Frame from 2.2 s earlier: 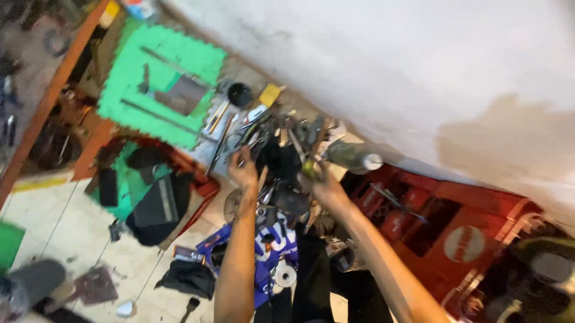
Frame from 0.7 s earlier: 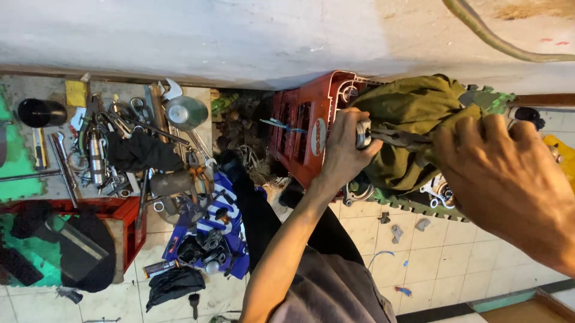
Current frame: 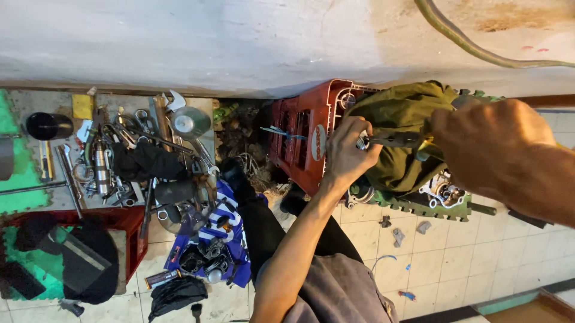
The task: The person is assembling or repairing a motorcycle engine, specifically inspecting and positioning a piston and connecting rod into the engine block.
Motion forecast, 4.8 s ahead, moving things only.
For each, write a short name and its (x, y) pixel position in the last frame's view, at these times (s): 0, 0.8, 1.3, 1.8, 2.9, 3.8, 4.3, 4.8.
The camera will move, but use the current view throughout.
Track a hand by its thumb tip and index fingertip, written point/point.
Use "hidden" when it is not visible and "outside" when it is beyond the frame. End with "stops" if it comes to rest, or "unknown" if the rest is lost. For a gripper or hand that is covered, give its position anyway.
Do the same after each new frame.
yellow-handled long-nose pliers: (418, 141) (436, 219) (447, 266) (364, 266) hidden (187, 152) stops
engine block draped in olive cloth: (404, 146) (404, 146) (404, 146) (404, 146) (404, 146) (404, 146) (431, 147) (429, 143)
silver piston: (363, 141) (347, 135) (381, 131) (380, 141) (396, 120) (396, 120) (410, 113) (403, 112)
left hand: (379, 133)/(371, 134) (356, 131)/(353, 128) (381, 134)/(367, 123) (375, 137)/(366, 124) (171, 158)/(157, 163) (420, 154)/(383, 138) (473, 136)/(419, 125) (479, 150)/(442, 118)

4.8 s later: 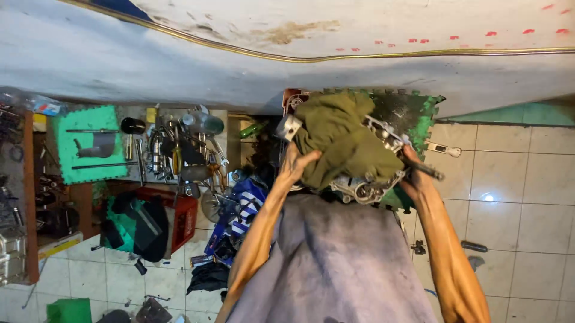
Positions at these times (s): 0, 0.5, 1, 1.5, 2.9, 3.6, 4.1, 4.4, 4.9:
engine block draped in olive cloth: (346, 148) (311, 162) (362, 132) (352, 124) (375, 125) (368, 127) (358, 144) (356, 143) (365, 139)
silver piston: (288, 127) (256, 160) (326, 116) (316, 117) (389, 127) (379, 125) (364, 145) (366, 145) (399, 144)
left hand: (317, 152)/(310, 131) (310, 187)/(283, 186) (387, 149)/(349, 120) (379, 144)/(332, 107) (338, 170)/(353, 134) (348, 119)/(347, 103) (362, 145)/(378, 120) (358, 136)/(368, 117) (341, 117)/(349, 112)
right hand: (405, 149)/(392, 145) (422, 153)/(412, 146) (401, 128)/(391, 119) (391, 125)/(387, 119) (357, 182)/(400, 170) (351, 180)/(366, 179) (332, 193)/(341, 195) (333, 188)/(336, 209) (352, 189)/(348, 208)

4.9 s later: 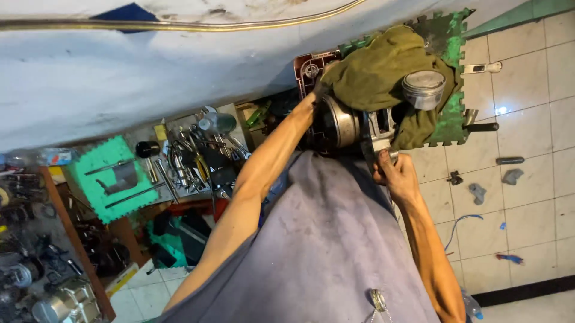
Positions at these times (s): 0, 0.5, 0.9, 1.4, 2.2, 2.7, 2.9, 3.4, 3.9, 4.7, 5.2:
engine block draped in olive cloth: (382, 97) (396, 112) (379, 103) (342, 105) (340, 104) (338, 93) (351, 103) (352, 111) stops
silver piston: (423, 90) (440, 105) (422, 96) (365, 95) (355, 92) (349, 70) (373, 82) (365, 101) (342, 87) (367, 104) (373, 103)
left hand: (350, 81)/(357, 75) (353, 81)/(351, 84) (330, 87)/(338, 88) (318, 82)/(328, 81) (321, 81)/(332, 75) (319, 86)/(330, 80) (314, 87)/(325, 81) (294, 87)/(300, 82) (327, 105)/(326, 92) (315, 129)/(308, 113) (311, 146)/(308, 130)
right hand: (381, 152)/(381, 175) (402, 163)/(399, 185) (380, 155)/(378, 181) (354, 159)/(355, 176) (344, 155)/(350, 175) (338, 144)/(340, 163) (349, 149)/(348, 170) (338, 167)/(335, 183) (339, 108)/(342, 77) (356, 118)/(375, 86) (359, 119)/(385, 92)

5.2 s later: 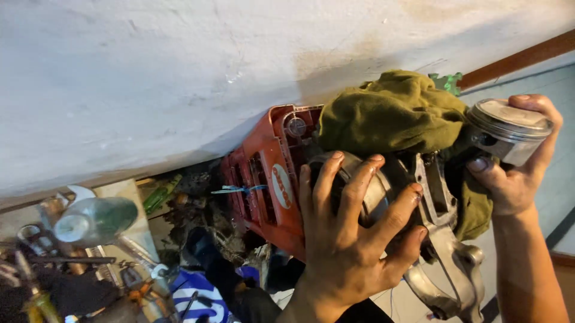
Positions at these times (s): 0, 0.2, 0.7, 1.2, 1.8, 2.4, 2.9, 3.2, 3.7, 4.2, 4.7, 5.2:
silver piston: (508, 131) (499, 126) hidden hidden hidden hidden hidden hidden hidden (366, 127) stops
black-handled screwdriver: outside outside outside outside outside outside outside outside outside outside (462, 173) (358, 320)
left hand: (422, 229)/(417, 190) (412, 234)/(408, 191) (265, 277)/(261, 279) outside outside (86, 319)/(65, 316) (40, 322)/(33, 321) outside (237, 271)/(233, 270) (320, 245)/(317, 245) (362, 260)/(356, 259) outside/(371, 312)
right hand: (476, 163)/(531, 111) (473, 158)/(521, 103) (374, 278)/(367, 236) (247, 306)/(229, 306) (294, 234)/(286, 234) (283, 229)/(278, 227) (265, 260)/(264, 257) (226, 264)/(216, 265) (290, 250)/(289, 247) (364, 226)/(360, 226) (453, 173)/(458, 168) outside

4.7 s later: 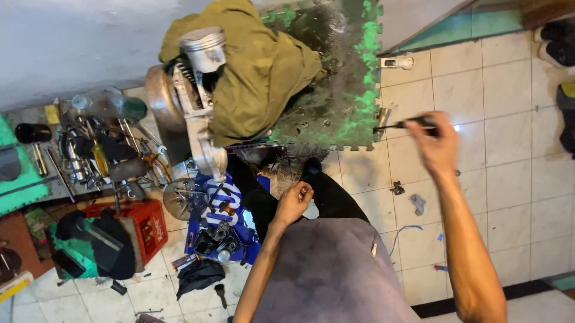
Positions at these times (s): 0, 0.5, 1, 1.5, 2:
silver piston: (204, 49) (204, 49) (200, 42) (231, 35) (220, 26)
black-handled screwdriver: (413, 125) (274, 207) (244, 93) (254, 90) (251, 80)
left hand: (313, 191)/(310, 189) (234, 218)/(244, 207) (136, 116)/(133, 93) (135, 94)/(133, 65) (131, 88)/(127, 58)
right hand: (409, 124)/(418, 120) (269, 239)/(274, 229) (266, 79)/(299, 43) (284, 90)/(315, 55) (277, 86)/(307, 49)

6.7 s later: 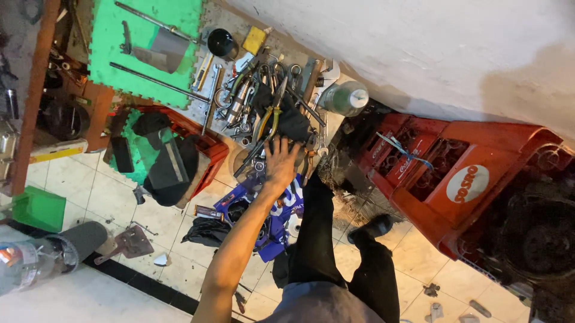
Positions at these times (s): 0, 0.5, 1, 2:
black-handled screwdriver: hidden hidden (521, 288) (468, 314)
left hand: (294, 173)/(297, 143) (292, 172)/(297, 142) (312, 196)/(310, 188) outside/(474, 302)

